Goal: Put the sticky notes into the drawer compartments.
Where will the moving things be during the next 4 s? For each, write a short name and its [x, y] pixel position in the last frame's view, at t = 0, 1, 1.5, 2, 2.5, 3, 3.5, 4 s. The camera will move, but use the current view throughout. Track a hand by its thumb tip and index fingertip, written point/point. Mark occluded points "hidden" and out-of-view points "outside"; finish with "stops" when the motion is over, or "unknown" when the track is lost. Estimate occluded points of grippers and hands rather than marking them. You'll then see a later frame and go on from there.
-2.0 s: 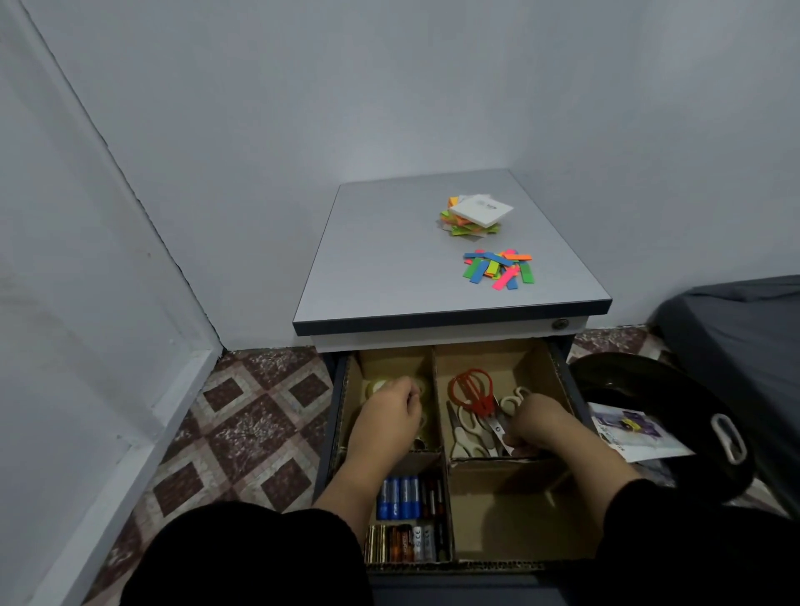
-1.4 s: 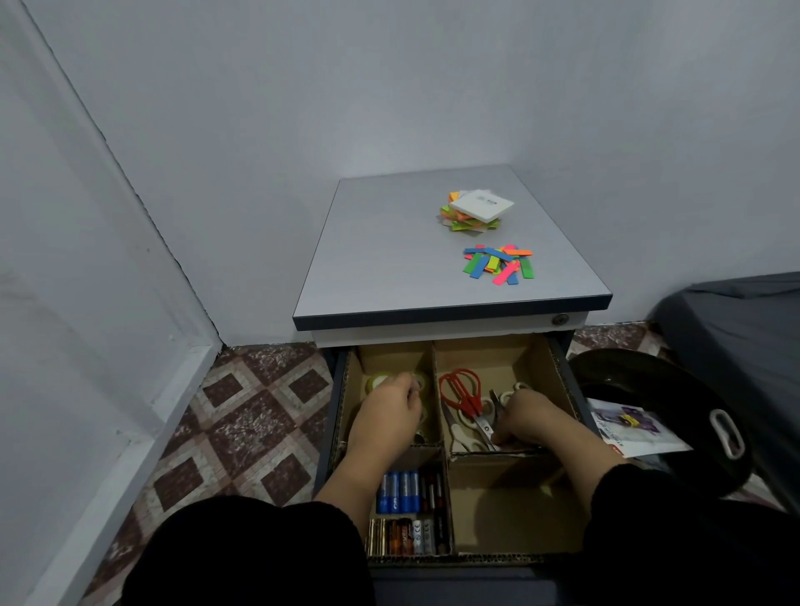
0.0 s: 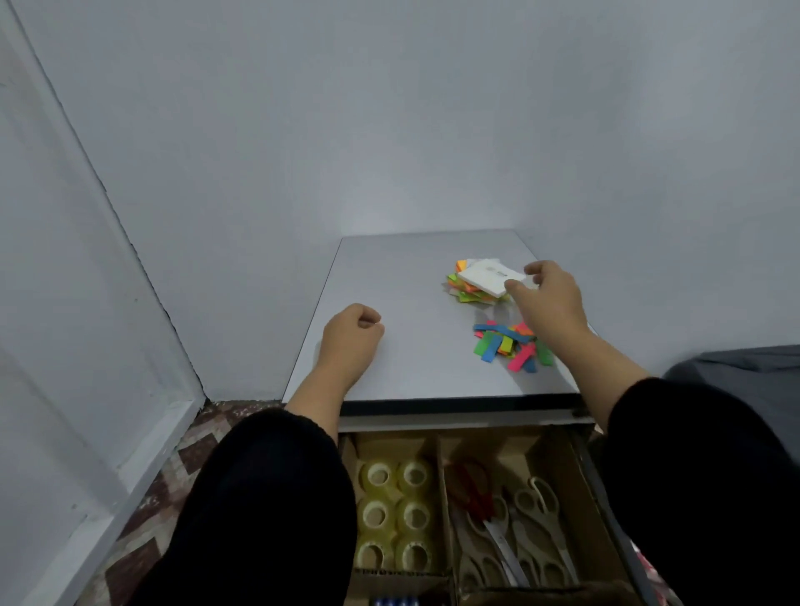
white sticky note pad: [492, 276] [432, 320] [405, 319] [465, 289] [549, 484] outside outside outside
orange pad with white printed backing: hidden [388, 314] [387, 324] [374, 306] [432, 443] outside outside outside
left hand: [376, 325]/[381, 318] [374, 296]/[376, 308] [368, 311]/[368, 315] [348, 302]/[350, 303] [411, 446]/[404, 412] outside outside outside
right hand: [511, 277]/[523, 267] [417, 312]/[418, 304] [396, 341]/[400, 315] [496, 278]/[490, 250] [544, 444]/[536, 416] [565, 604]/[541, 595] outside outside

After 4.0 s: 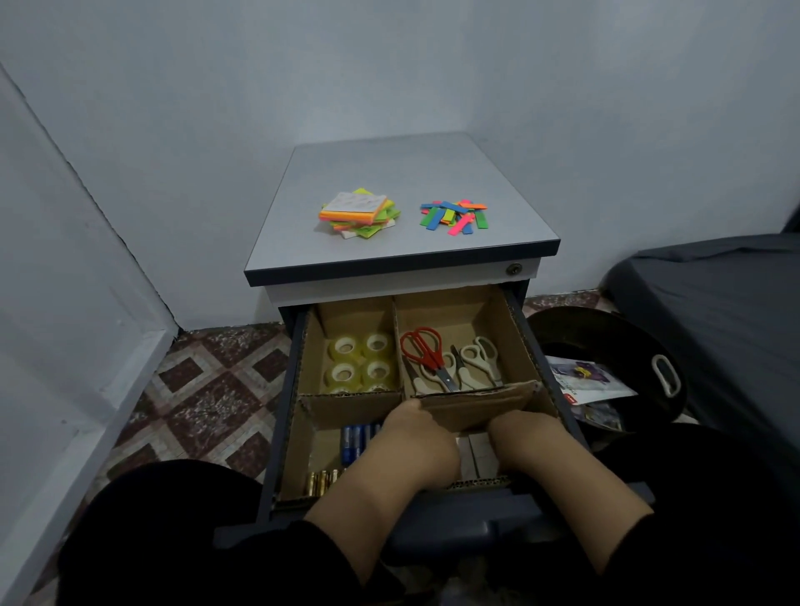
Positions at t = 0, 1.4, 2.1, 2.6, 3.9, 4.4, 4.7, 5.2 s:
white sticky note pad: [485, 455] [503, 447] [503, 447] [503, 447] [503, 447] hidden hidden hidden
orange pad with white printed backing: [464, 459] [447, 456] [447, 456] [447, 456] [447, 456] hidden hidden hidden
pink sticky note pad: [352, 206] [352, 206] [316, 194] [333, 215] [425, 405] [459, 441] [458, 449] [463, 454]
yellow sticky note pad: [361, 191] [361, 191] [363, 205] [361, 198] [495, 375] [528, 442] [511, 449] [483, 451]
left hand: [447, 453]/[448, 455] [330, 225]/[334, 219] [291, 190]/[289, 197] [311, 198]/[308, 202] [409, 388]/[420, 363] [442, 415]/[448, 402] [435, 418]/[445, 414] [445, 436]/[450, 438]
right hand: [499, 458]/[496, 446] [413, 244]/[410, 247] [391, 193]/[389, 185] [367, 199]/[387, 196] [504, 391]/[491, 356] [502, 424]/[483, 407] [506, 416]/[470, 406] [503, 456]/[500, 449]

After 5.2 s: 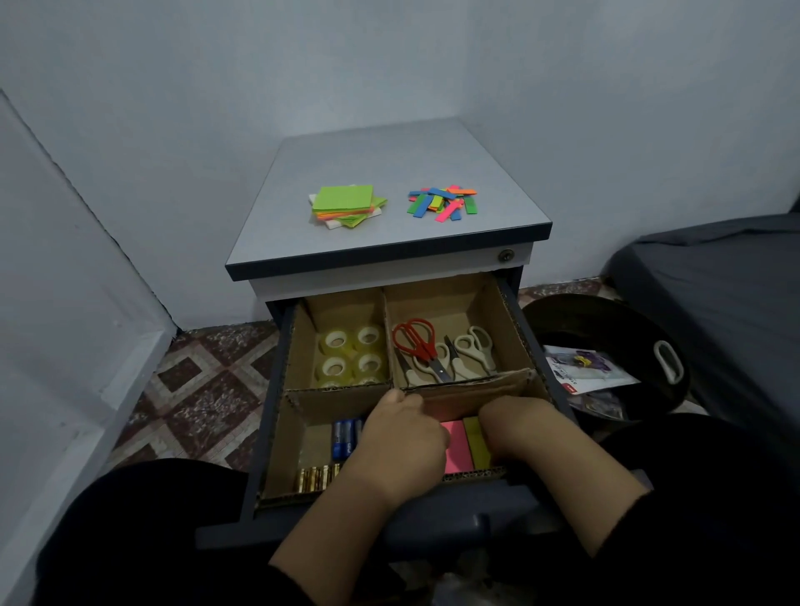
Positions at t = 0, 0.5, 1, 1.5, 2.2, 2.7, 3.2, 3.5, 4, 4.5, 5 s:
green sticky note pad: [344, 197] [344, 197] [344, 197] [339, 195] [290, 184] [295, 190] [287, 183] [286, 183] [356, 232] [426, 422] [440, 429]
pink sticky note pad: [340, 215] [340, 215] [340, 215] [340, 215] [342, 201] [352, 202] [338, 185] [387, 146] [466, 306] [507, 424] [497, 431]
left hand: [435, 428]/[441, 431] [433, 431]/[433, 441] [367, 304]/[378, 267] [308, 182]/[306, 215] [267, 187]/[274, 192] [267, 193]/[271, 191] [258, 194]/[262, 189] [258, 192]/[259, 188] [332, 246]/[323, 213] [400, 404]/[399, 406] [441, 447]/[434, 424]
right hand: [497, 448]/[494, 441] [494, 446]/[492, 439] [433, 329]/[438, 330] [376, 181]/[375, 192] [346, 197]/[371, 191] [349, 192]/[361, 171] [345, 182]/[346, 175] [420, 137]/[406, 138] [479, 322]/[468, 279] [528, 411]/[509, 388] [519, 419]/[515, 414]

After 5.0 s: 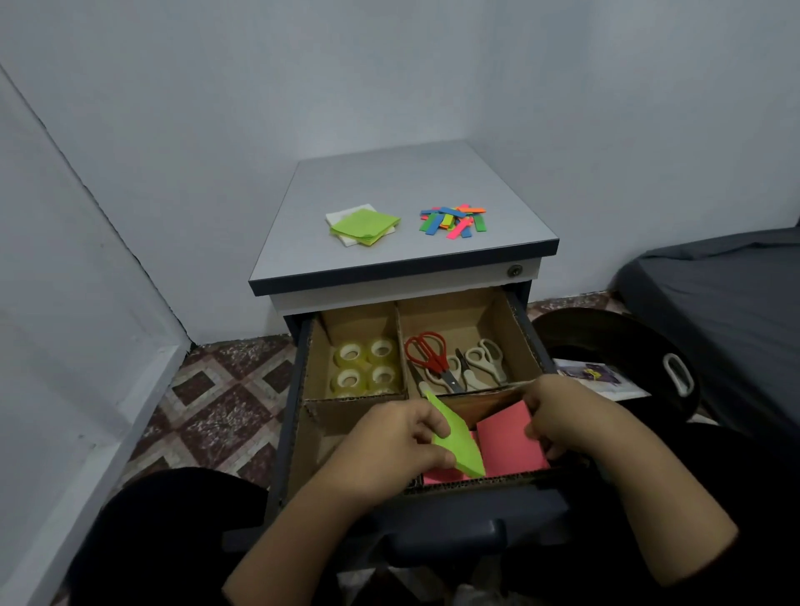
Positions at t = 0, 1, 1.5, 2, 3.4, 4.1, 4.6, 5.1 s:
green sticky note pad: [455, 439] [462, 447] [462, 446] [464, 439] [448, 460] stops
pink sticky note pad: [510, 441] [487, 442] [485, 442] [484, 438] [493, 452] [493, 452] [493, 452] hidden
green sticky note pad: [365, 225] [365, 225] [365, 225] [365, 225] [369, 224] [457, 350] [517, 436] [514, 448]
white sticky note pad: [345, 219] [345, 219] [345, 219] [345, 219] [317, 224] [346, 330] [400, 374] [459, 422]
left hand: [456, 456]/[449, 433] [488, 459]/[449, 482] [491, 456]/[458, 474] [489, 445]/[458, 476] [284, 215]/[278, 216] [307, 327]/[294, 313] [359, 377]/[371, 361] [421, 433]/[438, 408]
right hand: [531, 429]/[527, 425] [490, 462]/[502, 451] [492, 459]/[500, 453] [487, 455]/[492, 451] [377, 217]/[381, 195] [459, 336]/[459, 323] [527, 415]/[503, 402] [523, 430]/[503, 438]

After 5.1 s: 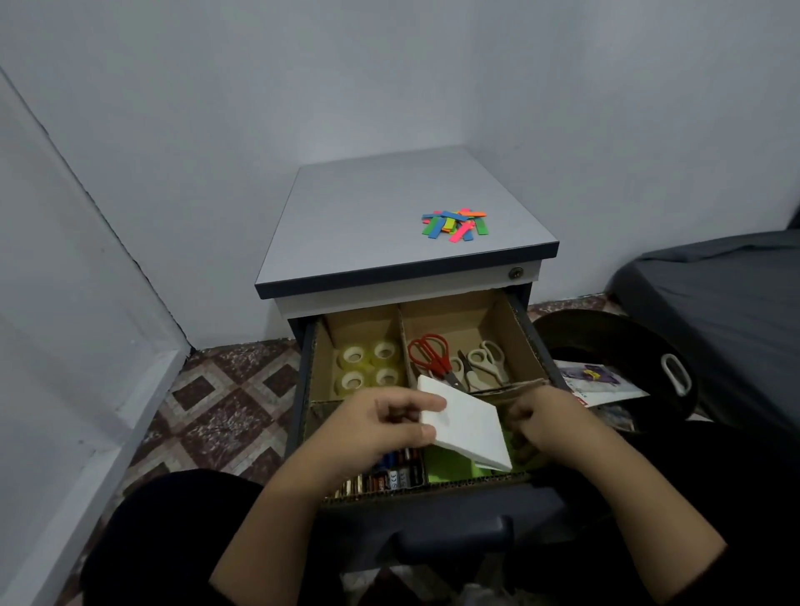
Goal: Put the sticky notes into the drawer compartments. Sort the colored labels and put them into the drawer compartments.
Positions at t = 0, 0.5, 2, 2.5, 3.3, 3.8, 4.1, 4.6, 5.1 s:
white sticky note pad: [464, 422] [469, 441] [470, 462] [470, 462] hidden hidden hidden hidden hidden
pile of colored labels: [454, 225] [454, 225] [454, 225] [428, 215] [385, 213] [383, 211] [383, 211] [383, 211] [382, 203]
green label strip: hidden hidden [478, 222] [444, 215] [401, 205] [404, 200] [408, 214] [408, 211] [405, 208]
green label strip: hidden hidden [423, 226] [423, 226] hidden hidden [357, 225] [370, 231] [372, 235]
left hand: [428, 432]/[445, 407] [468, 460]/[469, 425] [356, 234]/[344, 218] [363, 223]/[336, 214] [366, 213]/[360, 216] [349, 209]/[354, 215] [347, 208]/[342, 213] [365, 212]/[368, 207] [361, 207]/[371, 203]
right hand: [527, 429]/[507, 437] [518, 446]/[511, 451] [460, 249]/[486, 230] [402, 231]/[458, 199] [408, 204]/[411, 209] [424, 202]/[423, 205] [429, 216]/[423, 223] [424, 208]/[418, 212] [408, 205]/[404, 200]

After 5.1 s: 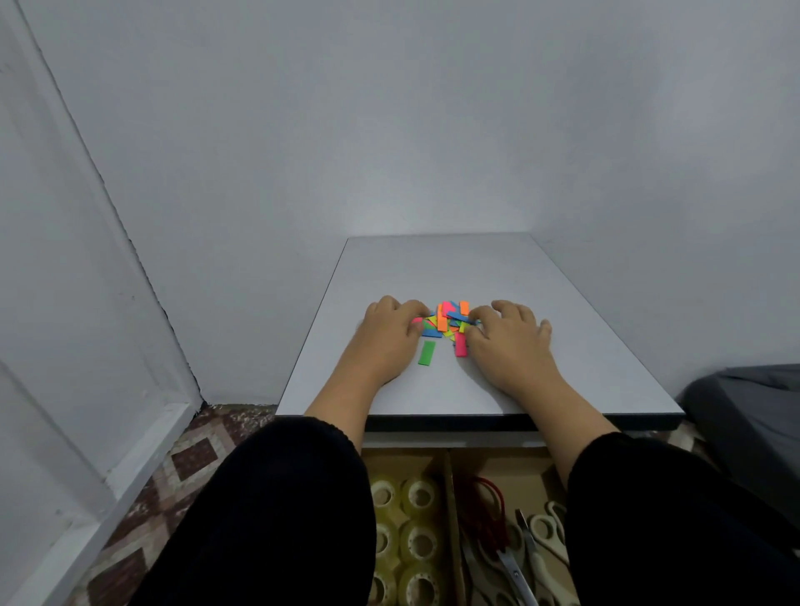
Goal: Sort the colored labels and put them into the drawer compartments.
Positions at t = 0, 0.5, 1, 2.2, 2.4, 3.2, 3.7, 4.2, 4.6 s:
green label strip: hidden hidden hidden [442, 325] [442, 324] [440, 317] [439, 333] [432, 342] [430, 337]
green label strip: hidden hidden hidden [482, 319] [482, 319] [477, 311] [472, 309] [479, 341] [475, 340]
blue label strip: [431, 334] [431, 334] [421, 321] hidden hidden hidden hidden hidden hidden
left hand: [416, 315]/[427, 309] [411, 317]/[421, 317] [403, 313]/[403, 315] [425, 315]/[427, 310] [449, 305]/[428, 311] [437, 311]/[427, 316] [421, 331]/[426, 345] [422, 343]/[426, 332] [419, 343]/[426, 339]
right hand: [474, 321]/[467, 310] [485, 325]/[483, 314] [490, 323]/[488, 317] [493, 321]/[485, 308] [510, 320]/[489, 303] [502, 316]/[492, 313] [492, 310]/[487, 318] [501, 336]/[495, 342] [493, 342]/[486, 346]

